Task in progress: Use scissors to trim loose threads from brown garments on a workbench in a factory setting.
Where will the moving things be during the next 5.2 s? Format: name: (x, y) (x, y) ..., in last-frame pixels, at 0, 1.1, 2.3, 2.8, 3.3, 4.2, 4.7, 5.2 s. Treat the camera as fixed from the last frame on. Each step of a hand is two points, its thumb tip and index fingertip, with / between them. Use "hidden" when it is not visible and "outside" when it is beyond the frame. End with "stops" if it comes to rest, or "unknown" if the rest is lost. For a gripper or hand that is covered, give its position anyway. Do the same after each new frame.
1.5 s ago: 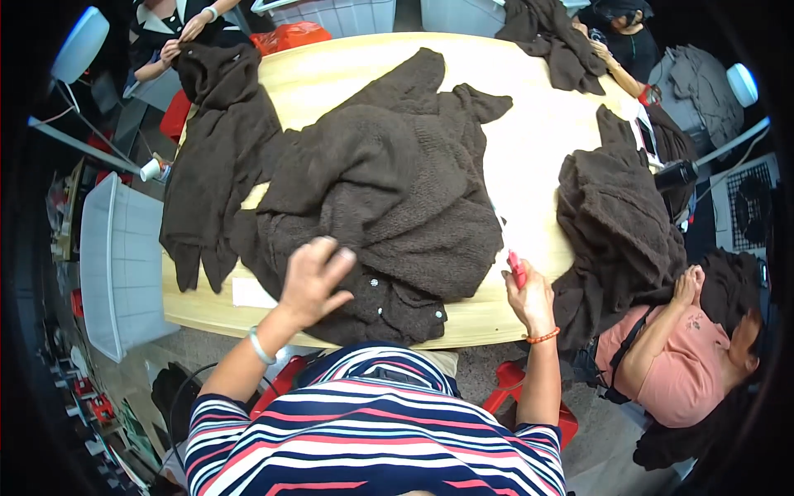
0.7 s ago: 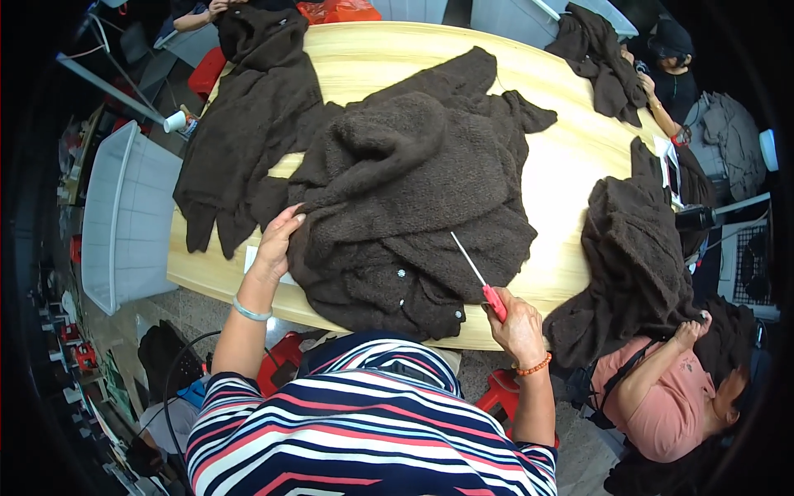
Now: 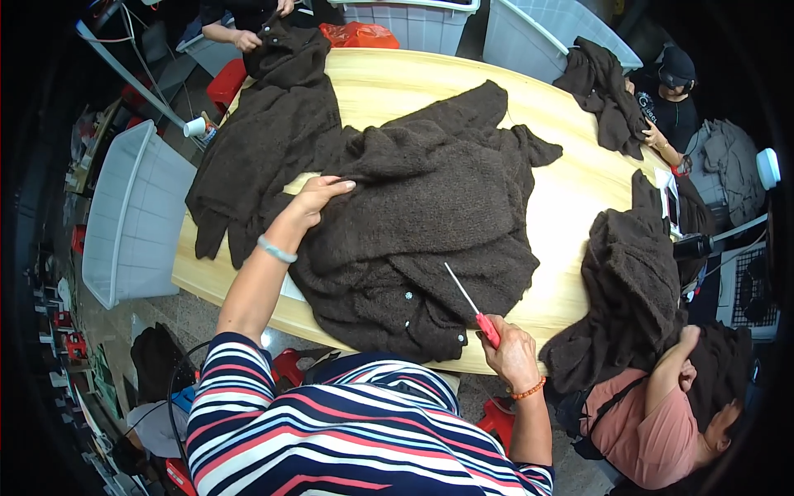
red-handled scissors: (481, 319) (416, 331) (443, 300) (438, 284) (423, 320) (476, 313) (450, 340) (457, 326)
brown knit cardigan: (416, 205) (424, 201) (424, 197) (428, 198) (417, 197) (402, 174) (405, 189) (405, 190)
left hand: (352, 184)/(356, 185) (367, 231)/(378, 231) (384, 189)/(368, 170) (373, 201)/(376, 202) (344, 266)/(328, 233) (337, 196)/(334, 180) (386, 249)/(386, 240) (376, 281)/(360, 251)
right hand: (484, 334)/(488, 319) (439, 340)/(444, 332) (455, 322)/(455, 304) (445, 310)/(455, 301) (439, 338)/(442, 325) (474, 332)/(479, 322) (462, 355)/(466, 346) (464, 346)/(467, 331)

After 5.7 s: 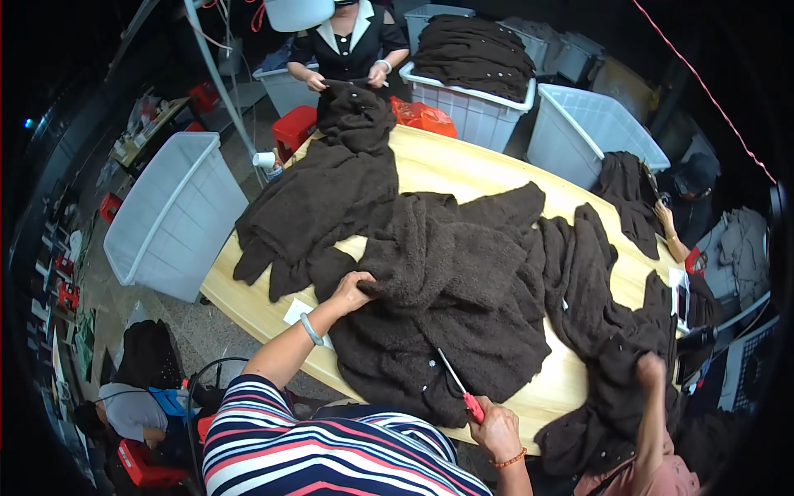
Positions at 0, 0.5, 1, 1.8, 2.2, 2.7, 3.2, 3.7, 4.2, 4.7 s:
red-handled scissors: (469, 398) (467, 388) (463, 372) (492, 400) (522, 440) (546, 434) (539, 384) (515, 384) (487, 398) (446, 414)
brown knit cardigan: (434, 254) (393, 250) (180, 183) (321, 202) stops
brown knit cardigan: (583, 283) (583, 283) (583, 283) (583, 283) (583, 283) (588, 260) (494, 269) (473, 279) (470, 283) (453, 283)
left hand: (375, 293)/(375, 286) (221, 130)/(226, 111) (183, 23)/(187, 21) (504, 283)/(514, 260) (580, 362)/(605, 317) (584, 269)/(598, 263) (388, 323)/(426, 301) (415, 379)/(419, 354) (393, 367)/(407, 358) (405, 359)/(402, 349)
right hand: (471, 416)/(474, 402) (472, 407)/(476, 395) (470, 390)/(474, 383) (491, 413)/(496, 408) (517, 449)/(521, 445) (540, 443)/(544, 439) (531, 397)/(537, 390) (508, 395)/(516, 389) (486, 413)/(491, 400) (456, 426)/(462, 422)

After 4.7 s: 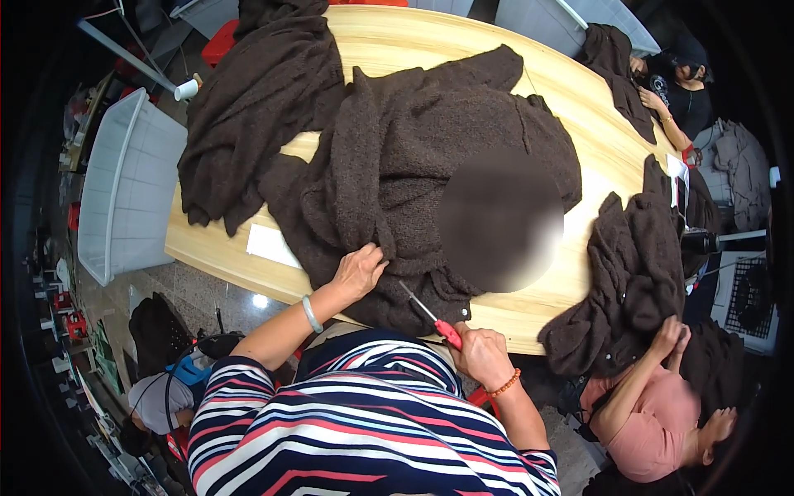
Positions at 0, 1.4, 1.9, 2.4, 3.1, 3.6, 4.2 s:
red-handled scissors: (440, 325) (447, 319) (432, 282) (433, 300) (488, 328) (512, 320) (510, 290)
brown knit cardigan: (428, 167) (435, 175) (452, 174) (445, 169) (466, 172) (483, 178) (510, 150)
left hand: (386, 263)/(381, 253) (400, 245)/(411, 219) (390, 189)/(387, 187) (386, 243)/(401, 221) (485, 238)/(483, 237) (504, 239)/(497, 232) (502, 203)/(501, 191)
right hand: (453, 339)/(460, 333) (449, 339)/(457, 331) (440, 307)/(448, 300) (442, 323)/(450, 314) (493, 345)/(498, 343) (510, 341)/(516, 333) (503, 313)/(506, 314)

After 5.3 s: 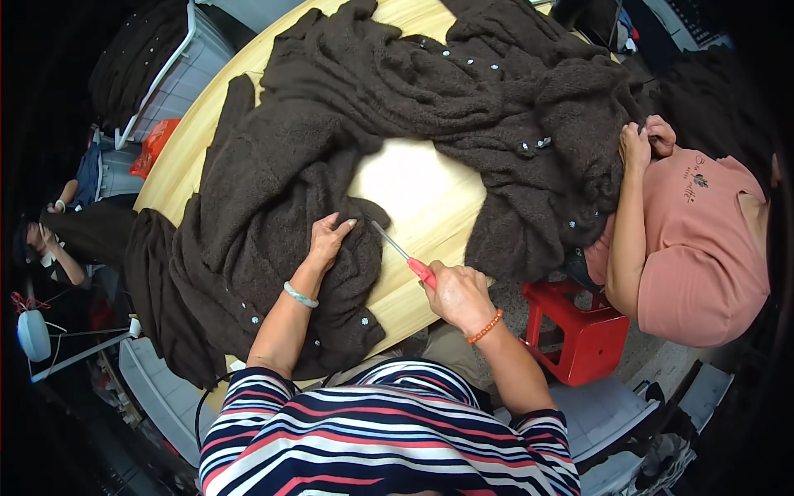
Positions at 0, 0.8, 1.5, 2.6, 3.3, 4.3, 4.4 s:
red-handled scissors: (414, 264) (424, 240) (421, 250) (407, 302) (400, 307) (370, 337) (370, 336)
brown knit cardigan: (279, 211) (274, 201) (277, 191) (251, 245) (261, 231) (258, 244) (256, 246)
left hand: (352, 220)/(354, 215) (360, 180)/(354, 181) (353, 193)/(354, 189) (334, 259)/(337, 254) (341, 263)/(343, 256) (303, 314)/(300, 310) (295, 327)/(289, 321)
right hand: (429, 279)/(438, 279) (435, 254)/(439, 246) (437, 262)/(445, 259) (419, 316)/(427, 305) (418, 322)/(426, 315) (398, 344)/(395, 334) (392, 340)/(389, 330)

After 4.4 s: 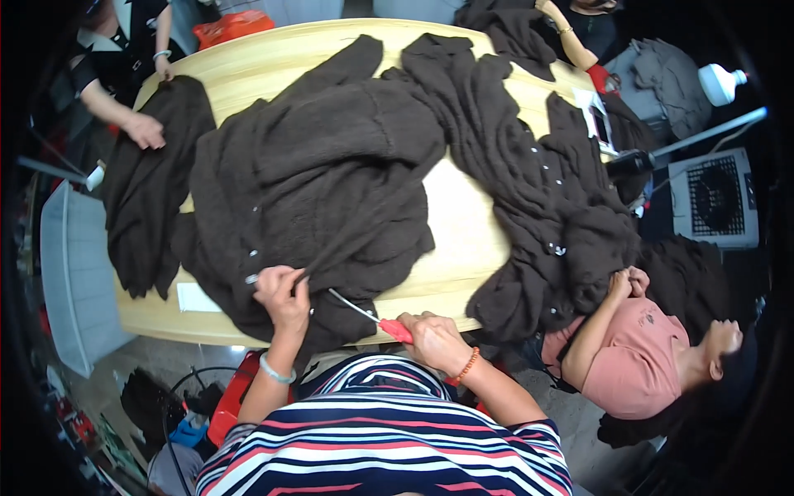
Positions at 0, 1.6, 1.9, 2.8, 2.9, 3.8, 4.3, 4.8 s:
red-handled scissors: (386, 325) hidden hidden (403, 274) (420, 278) (517, 310) (476, 278) (420, 318)
brown knit cardigan: (323, 186) (336, 219) (188, 252) (148, 192) (174, 188) (160, 191) stops
brown knit cardigan: (486, 124) hidden hidden hidden hidden (482, 118) (348, 160) (351, 179)
left hand: (301, 281)/(300, 273) (78, 346)/(76, 303) (87, 382)/(70, 345) (100, 84)/(100, 76) (175, 63)/(172, 53) (486, 162)/(502, 159) (234, 228)/(249, 205) (333, 481)/(362, 468)
right hand: (406, 337)/(407, 327) (452, 295)/(442, 272) (411, 302)/(398, 271) (405, 293)/(406, 273) (421, 295)/(425, 278) (512, 321)/(519, 307) (472, 292)/(477, 273) (423, 329)/(418, 307)

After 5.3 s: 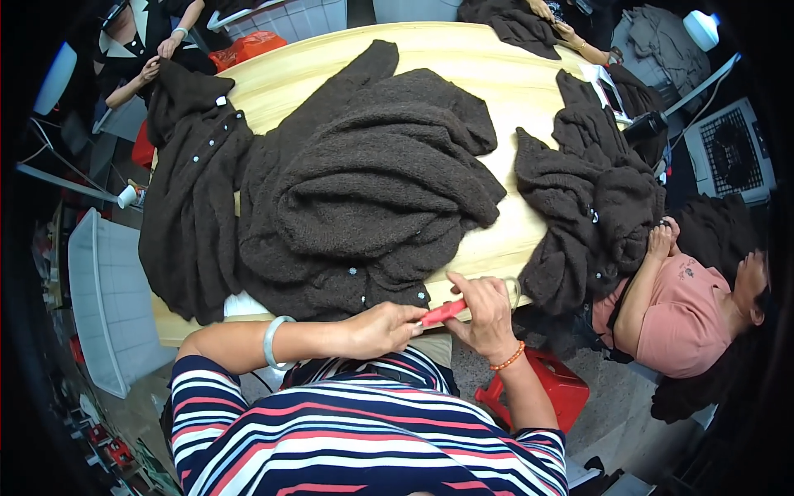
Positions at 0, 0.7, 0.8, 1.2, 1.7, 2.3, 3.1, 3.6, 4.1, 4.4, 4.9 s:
red-handled scissors: (437, 315) (542, 326) (544, 329) (589, 290) (525, 299) (499, 250) (556, 293) (492, 280) (481, 290) (509, 334) (470, 319)
brown knit cardigan: (385, 167) (385, 167) (385, 167) (385, 167) (385, 167) (385, 167) (385, 167) (385, 167) (385, 167) (385, 167) (394, 152)
left hand: (423, 330)/(435, 315) outside/(430, 485) outside/(423, 493) outside/(430, 478) (321, 492)/(415, 473) (276, 493)/outside (300, 485)/outside (306, 486)/(341, 455) (286, 461)/(365, 465) (360, 398)/(408, 369) (420, 190)/(431, 175)
right hand: (445, 318)/(448, 281) (531, 302)/(539, 291) (534, 305)/(542, 293) (566, 278)/(577, 269) (519, 288)/(526, 272) (505, 256)/(522, 233) (527, 287)/(533, 278) (486, 287)/(499, 257) (472, 293)/(482, 275) (479, 324)/(495, 309) (467, 333)/(489, 322)

